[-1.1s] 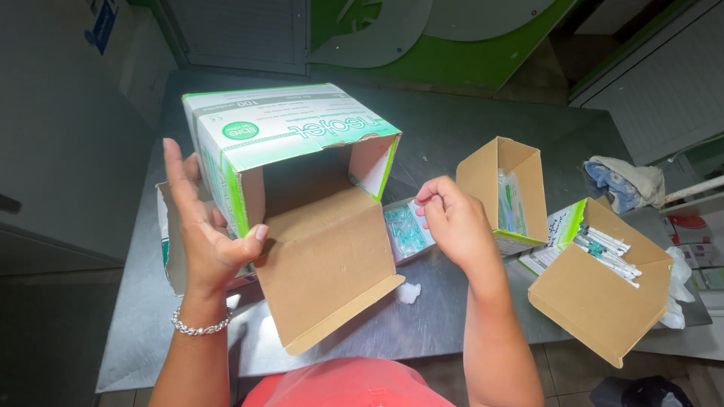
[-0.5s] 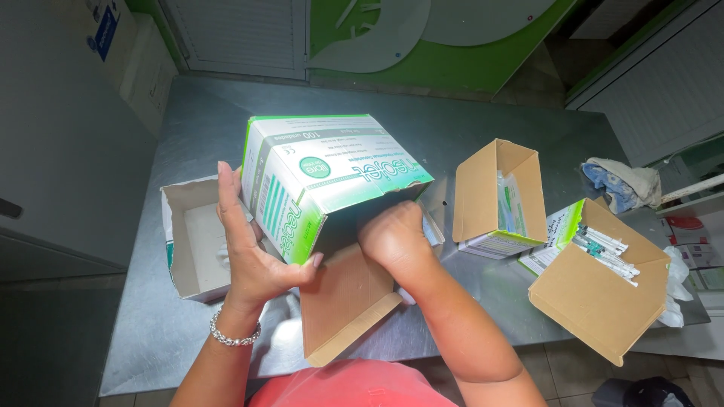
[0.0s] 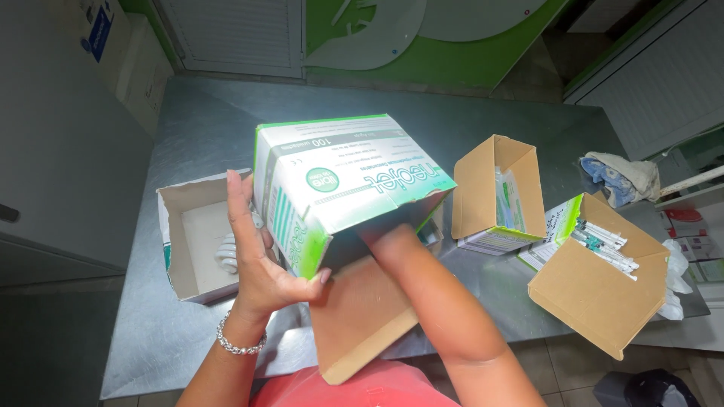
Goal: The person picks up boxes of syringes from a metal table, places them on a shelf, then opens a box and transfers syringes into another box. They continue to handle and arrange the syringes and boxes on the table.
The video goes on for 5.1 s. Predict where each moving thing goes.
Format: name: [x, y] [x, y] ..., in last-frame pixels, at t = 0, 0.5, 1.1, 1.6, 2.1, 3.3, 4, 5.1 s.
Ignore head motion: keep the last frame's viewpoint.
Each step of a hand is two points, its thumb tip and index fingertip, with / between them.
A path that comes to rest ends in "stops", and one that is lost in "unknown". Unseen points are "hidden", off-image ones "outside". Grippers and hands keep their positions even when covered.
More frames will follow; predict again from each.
large green and white Neojet syringe box: [348, 203] [340, 203] [280, 189] [318, 193] [338, 172] [335, 137] [332, 117] [343, 121]
left hand: [339, 275]/[228, 173] [322, 264]/[220, 177] [224, 232]/[184, 174] [266, 247]/[208, 161] [226, 246]/[263, 171] [272, 244]/[210, 146] [282, 255]/[179, 143] [292, 250]/[191, 143]
right hand: [381, 230]/[377, 241] [360, 222]/[362, 223] [428, 216]/[424, 199] [352, 233]/[335, 205] [315, 262]/[254, 220] [296, 191]/[303, 202] [259, 159]/[263, 156] [262, 141]/[269, 151]

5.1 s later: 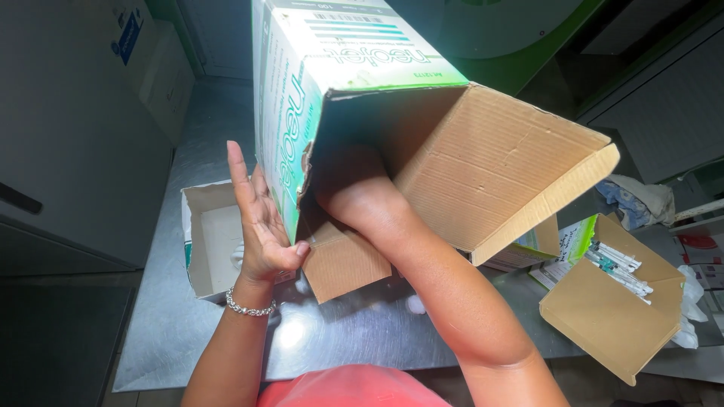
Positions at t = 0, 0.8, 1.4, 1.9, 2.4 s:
large green and white Neojet syringe box: [373, 130] [373, 130] [270, 118] [318, 126] [366, 169]
left hand: [318, 252]/[228, 145] [331, 256]/[225, 147] [247, 212]/[220, 150] [260, 208]/[225, 152] [325, 229]/[294, 175]
right hand: [296, 146]/[300, 155] [322, 185]/[329, 189] [445, 234]/[439, 228] [431, 234]/[436, 225] [384, 261]/[445, 183]

